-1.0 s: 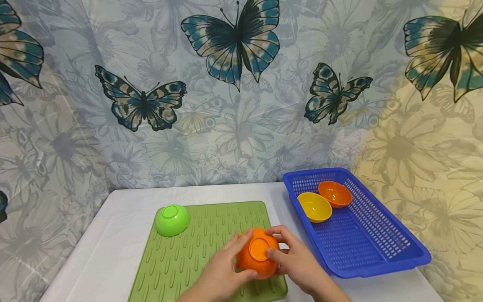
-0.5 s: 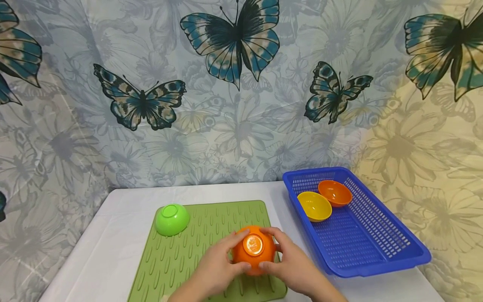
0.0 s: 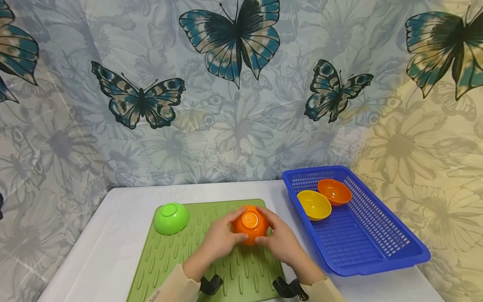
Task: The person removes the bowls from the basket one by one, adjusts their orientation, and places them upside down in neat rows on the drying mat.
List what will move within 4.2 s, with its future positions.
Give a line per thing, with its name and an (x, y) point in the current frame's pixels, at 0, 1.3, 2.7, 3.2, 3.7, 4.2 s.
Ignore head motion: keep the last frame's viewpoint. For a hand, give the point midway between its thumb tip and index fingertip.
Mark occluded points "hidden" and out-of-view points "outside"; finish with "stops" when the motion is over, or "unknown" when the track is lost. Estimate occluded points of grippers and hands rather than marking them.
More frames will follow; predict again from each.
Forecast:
orange bowl: (250, 225) (251, 214) stops
left hand: (253, 222) (254, 208) stops
right hand: (263, 224) (263, 211) (267, 215) (264, 214) (289, 188) (342, 188)

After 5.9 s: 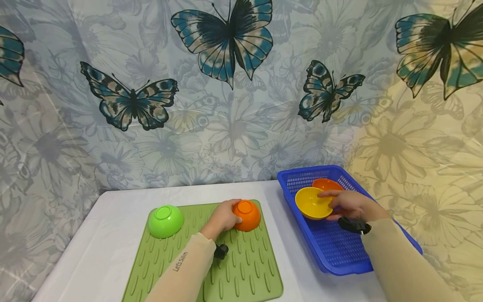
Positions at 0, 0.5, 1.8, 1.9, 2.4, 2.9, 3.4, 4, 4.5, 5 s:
yellow bowl: (314, 203) (315, 199) (289, 211) (286, 213) (268, 225) (256, 235) (251, 240) (242, 236) (244, 241) (250, 253)
right hand: (331, 203) (331, 199) (306, 209) (303, 211) (286, 222) (273, 231) (273, 230) (282, 215) (282, 217) (275, 225)

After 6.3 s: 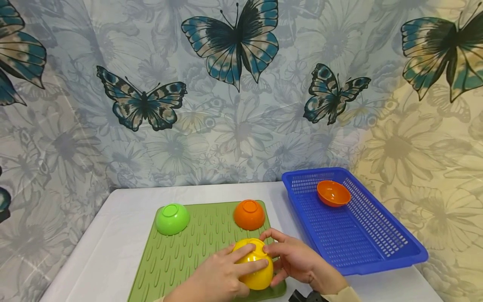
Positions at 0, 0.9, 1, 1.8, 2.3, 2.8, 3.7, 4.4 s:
yellow bowl: (252, 263) (249, 244) (248, 246) (222, 261) (188, 266) (172, 266) (167, 269) (165, 272)
left hand: (254, 294) (255, 246) (253, 245) (227, 256) (192, 262) (173, 264) (169, 264) (175, 265)
right hand: (268, 246) (263, 235) (261, 237) (235, 254) (205, 262) (188, 261) (182, 263) (183, 266)

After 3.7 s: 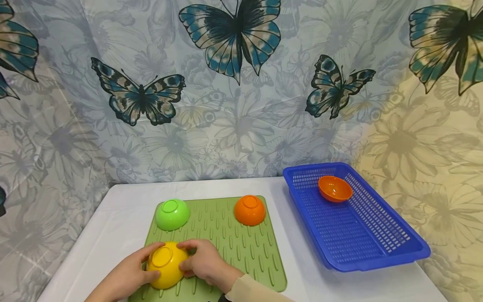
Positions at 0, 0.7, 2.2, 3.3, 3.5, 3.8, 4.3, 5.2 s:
orange bowl: (335, 189) (335, 189) (335, 189) (324, 191) stops
right hand: (182, 260) (183, 263) (354, 160) (350, 182) (348, 186) (340, 191) (343, 196) (344, 188)

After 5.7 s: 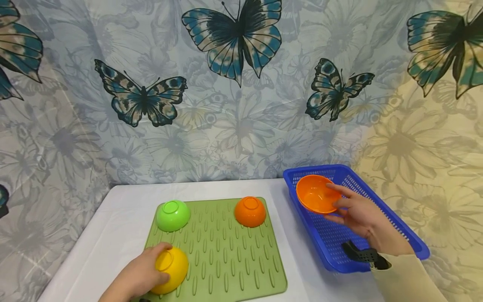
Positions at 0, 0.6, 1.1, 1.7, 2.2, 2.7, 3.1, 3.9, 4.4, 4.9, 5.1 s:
orange bowl: (318, 194) (281, 216) (253, 235) (247, 244) (237, 235) (240, 236) (246, 251) (249, 259) (252, 251) (249, 248) (249, 248)
left hand: (177, 265) (209, 235) (229, 230) (235, 234) (232, 234) (238, 249) (243, 269) (246, 276) (257, 263) (252, 246) (251, 244)
right hand: (336, 194) (299, 214) (271, 232) (263, 238) (282, 213) (282, 214) (276, 223) (266, 241) (269, 237) (263, 238) (262, 243)

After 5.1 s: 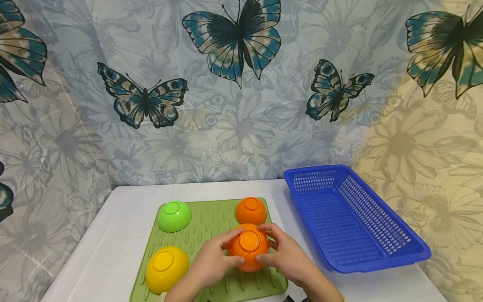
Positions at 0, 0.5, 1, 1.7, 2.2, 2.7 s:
orange bowl: (249, 247) (252, 254) (255, 257) stops
left hand: (252, 244) (257, 249) (259, 252) stops
right hand: (262, 243) (266, 249) (268, 253) (270, 254) stops

